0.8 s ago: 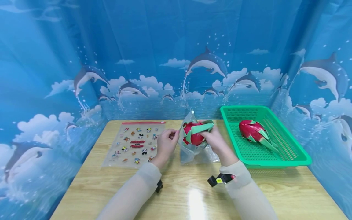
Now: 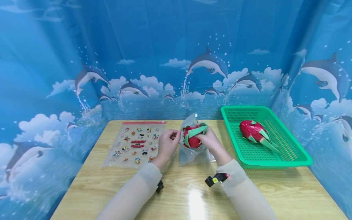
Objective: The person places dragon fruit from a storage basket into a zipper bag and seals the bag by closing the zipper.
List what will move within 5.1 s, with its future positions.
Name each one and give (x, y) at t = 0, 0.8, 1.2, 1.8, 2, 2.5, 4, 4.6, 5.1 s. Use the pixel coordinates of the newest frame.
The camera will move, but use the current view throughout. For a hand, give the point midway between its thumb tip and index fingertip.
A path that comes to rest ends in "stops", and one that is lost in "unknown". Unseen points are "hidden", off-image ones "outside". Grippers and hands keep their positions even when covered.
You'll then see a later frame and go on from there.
red dragon fruit with green leaves: (193, 136) (193, 137) (191, 135) (190, 137) (188, 137) (186, 139) stops
translucent zipper bag with green cartoon print: (193, 150) (192, 150) (193, 150) (189, 149) (189, 148) (189, 145) (191, 145) stops
right hand: (195, 130) (193, 131) (195, 129) (190, 131) (189, 132) (186, 135) (185, 135) (192, 133) (199, 129)

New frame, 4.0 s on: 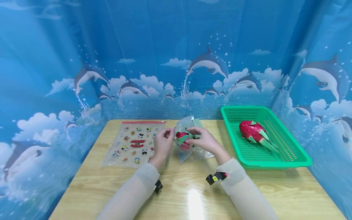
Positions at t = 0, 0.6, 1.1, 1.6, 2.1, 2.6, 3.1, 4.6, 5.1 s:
translucent zipper bag with green cartoon print: (191, 145) (194, 144) (194, 143) (194, 143) (193, 143) (193, 143) (192, 142) (191, 139) (190, 138)
left hand: (174, 130) (173, 130) (173, 131) (174, 131) (174, 131) (174, 131) (172, 130) (165, 124) (166, 123)
right hand: (185, 135) (192, 133) (199, 129) (202, 130) (204, 133) (203, 138) (204, 138) (208, 125) (207, 122)

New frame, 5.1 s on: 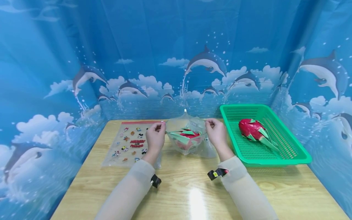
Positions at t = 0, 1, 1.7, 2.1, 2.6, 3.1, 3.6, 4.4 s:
translucent zipper bag with green cartoon print: (189, 137) (187, 135) (187, 132) (187, 131) (187, 129) (188, 127) (187, 125) (187, 123)
left hand: (165, 123) (162, 119) (163, 117) (164, 115) (164, 112) (164, 109) (162, 104) (160, 95)
right hand: (206, 121) (206, 116) (205, 113) (206, 111) (206, 108) (208, 106) (209, 102) (211, 95)

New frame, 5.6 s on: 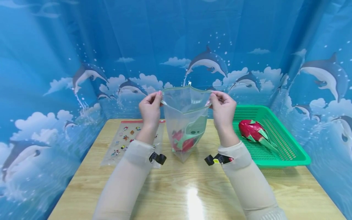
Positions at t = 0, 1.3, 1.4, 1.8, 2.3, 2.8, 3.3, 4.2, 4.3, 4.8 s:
left hand: (161, 91) (170, 100) (170, 101) (172, 102) (172, 102) (170, 109) (181, 123) (180, 123) (178, 121) (169, 117)
right hand: (211, 92) (201, 100) (201, 101) (201, 101) (200, 101) (201, 100) (202, 99) (198, 101) (197, 101) (195, 103)

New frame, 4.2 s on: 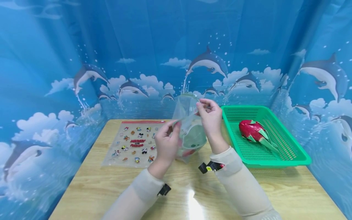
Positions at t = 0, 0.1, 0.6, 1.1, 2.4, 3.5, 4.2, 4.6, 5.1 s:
red dragon fruit with green leaves: (185, 147) (185, 147) (183, 148) (182, 148) (179, 146) (178, 144) stops
translucent zipper bag with green cartoon print: (189, 128) (189, 128) (186, 128) (185, 127) (181, 126) (181, 126) (178, 127) stops
left hand: (180, 123) (178, 121) (169, 117) (166, 116) (158, 115) (149, 110) (146, 112) (141, 111) (139, 110)
right hand: (198, 101) (197, 101) (196, 103) (204, 103) (210, 103) (215, 99) (209, 101) stops

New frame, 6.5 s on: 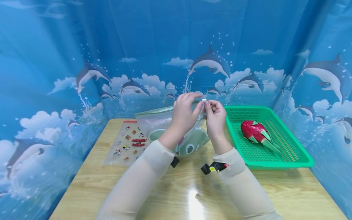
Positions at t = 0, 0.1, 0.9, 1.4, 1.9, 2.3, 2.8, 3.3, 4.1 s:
translucent zipper bag with green cartoon print: (168, 125) (168, 125) (166, 126) (186, 131) (186, 130) (184, 129) stops
left hand: (203, 99) (204, 99) (201, 102) (197, 103) (193, 104) (191, 105) (187, 105) (183, 106) (175, 108)
right hand: (205, 101) (205, 101) (205, 102) (207, 103) (208, 103) (209, 103) (210, 103) (212, 103) (214, 103)

